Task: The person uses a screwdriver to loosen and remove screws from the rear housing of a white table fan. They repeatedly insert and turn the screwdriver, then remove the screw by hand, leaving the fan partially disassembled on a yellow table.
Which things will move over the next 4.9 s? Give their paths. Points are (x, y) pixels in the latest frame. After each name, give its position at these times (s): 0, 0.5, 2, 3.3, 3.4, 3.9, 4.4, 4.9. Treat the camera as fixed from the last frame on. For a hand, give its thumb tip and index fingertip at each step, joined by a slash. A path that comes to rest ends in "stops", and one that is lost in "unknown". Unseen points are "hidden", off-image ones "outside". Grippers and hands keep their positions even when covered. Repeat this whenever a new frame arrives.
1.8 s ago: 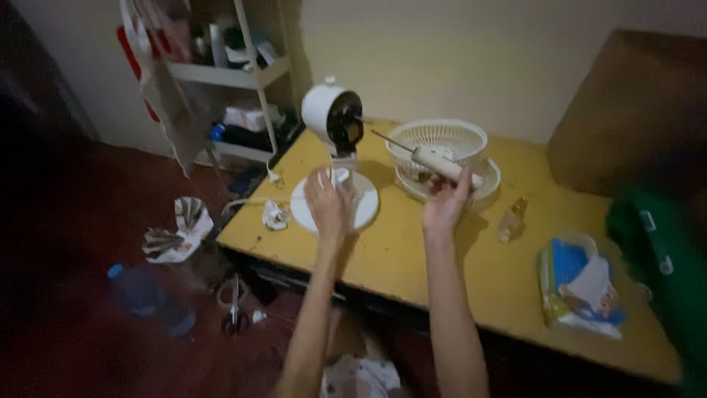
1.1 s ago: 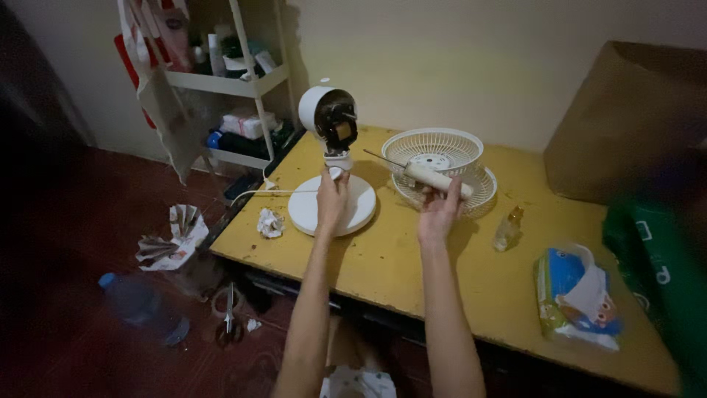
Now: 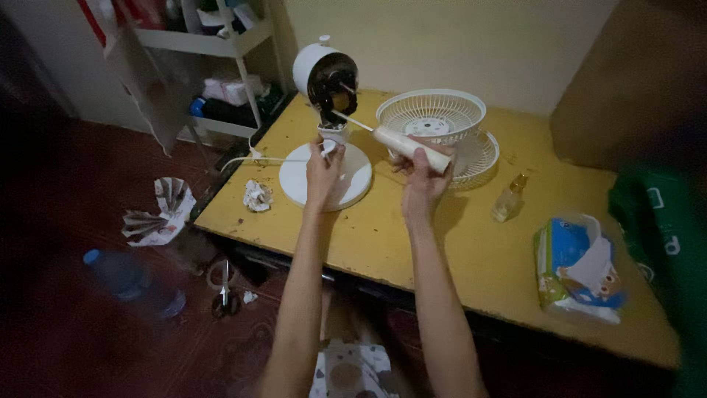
white-handled screwdriver: (400, 143) (394, 141) (383, 128) (374, 123) (376, 131) (376, 116) (379, 122) (379, 130)
left hand: (341, 146)/(322, 136) (303, 103)/(323, 98) (313, 103)/(333, 107) (310, 99)/(321, 101) (311, 100)/(328, 103) (313, 103)/(324, 104) (315, 99)/(323, 103) (312, 101)/(332, 107)
right hand: (420, 151)/(430, 138) (410, 150)/(422, 141) (385, 135)/(404, 128) (391, 144)/(399, 128) (385, 143)/(401, 139) (391, 130)/(397, 117) (393, 145)/(398, 123) (383, 148)/(402, 141)

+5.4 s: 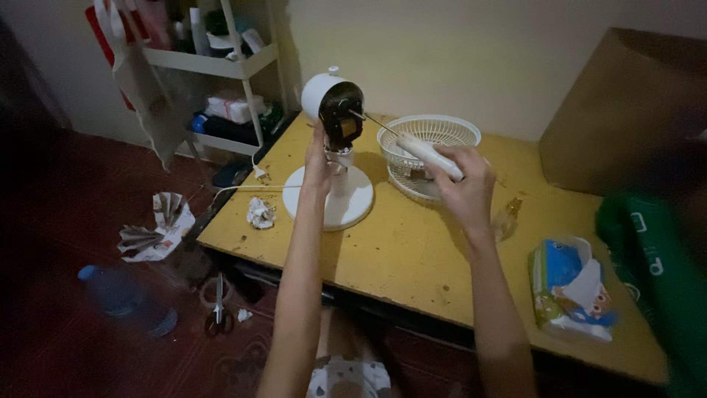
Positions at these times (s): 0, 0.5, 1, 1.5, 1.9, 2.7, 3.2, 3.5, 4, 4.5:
left hand: (317, 120)/(341, 130) (319, 124)/(336, 124) (321, 122)/(323, 124) (323, 124)/(330, 123) (324, 125)/(327, 121) (323, 125)/(316, 123) stops
right hand: (431, 167)/(440, 148) (425, 172)/(432, 156) (428, 171)/(435, 155) (429, 170)/(435, 152) (428, 168)/(434, 150) (429, 167)/(435, 150) (427, 167)/(435, 150) (420, 167)/(437, 155) (421, 181)/(437, 169) (421, 162)/(433, 147)

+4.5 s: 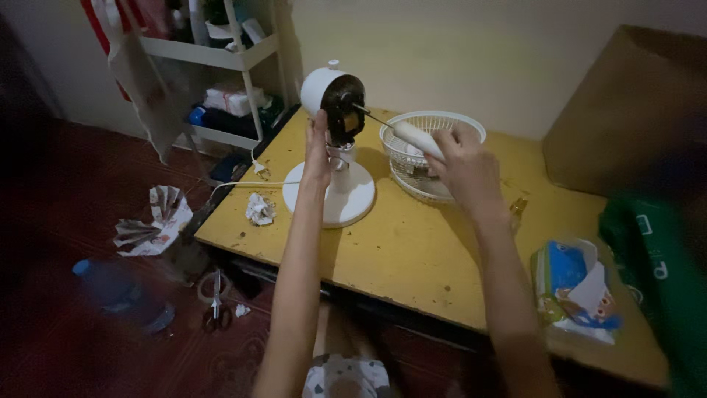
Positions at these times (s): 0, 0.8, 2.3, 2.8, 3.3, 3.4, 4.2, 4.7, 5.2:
white-handled screwdriver: (409, 134) (383, 120) (386, 121) (380, 132) (392, 124) (394, 124) (392, 162) (403, 137) (385, 143)
white table fan body: (336, 150) (324, 142) stops
left hand: (320, 116)/(314, 115) (308, 106)/(308, 104) (307, 105)/(305, 102) (309, 108)/(305, 106) (307, 105)/(315, 103) (307, 105)/(321, 103) (345, 141)/(317, 124) (341, 153)/(323, 136) (338, 150)/(316, 131)
right hand: (425, 157)/(438, 140) (385, 144)/(398, 129) (379, 133)/(398, 136) (384, 141)/(386, 145) (395, 136)/(399, 117) (400, 141)/(401, 121) (387, 174)/(390, 155) (416, 159)/(421, 142) (401, 150)/(421, 144)

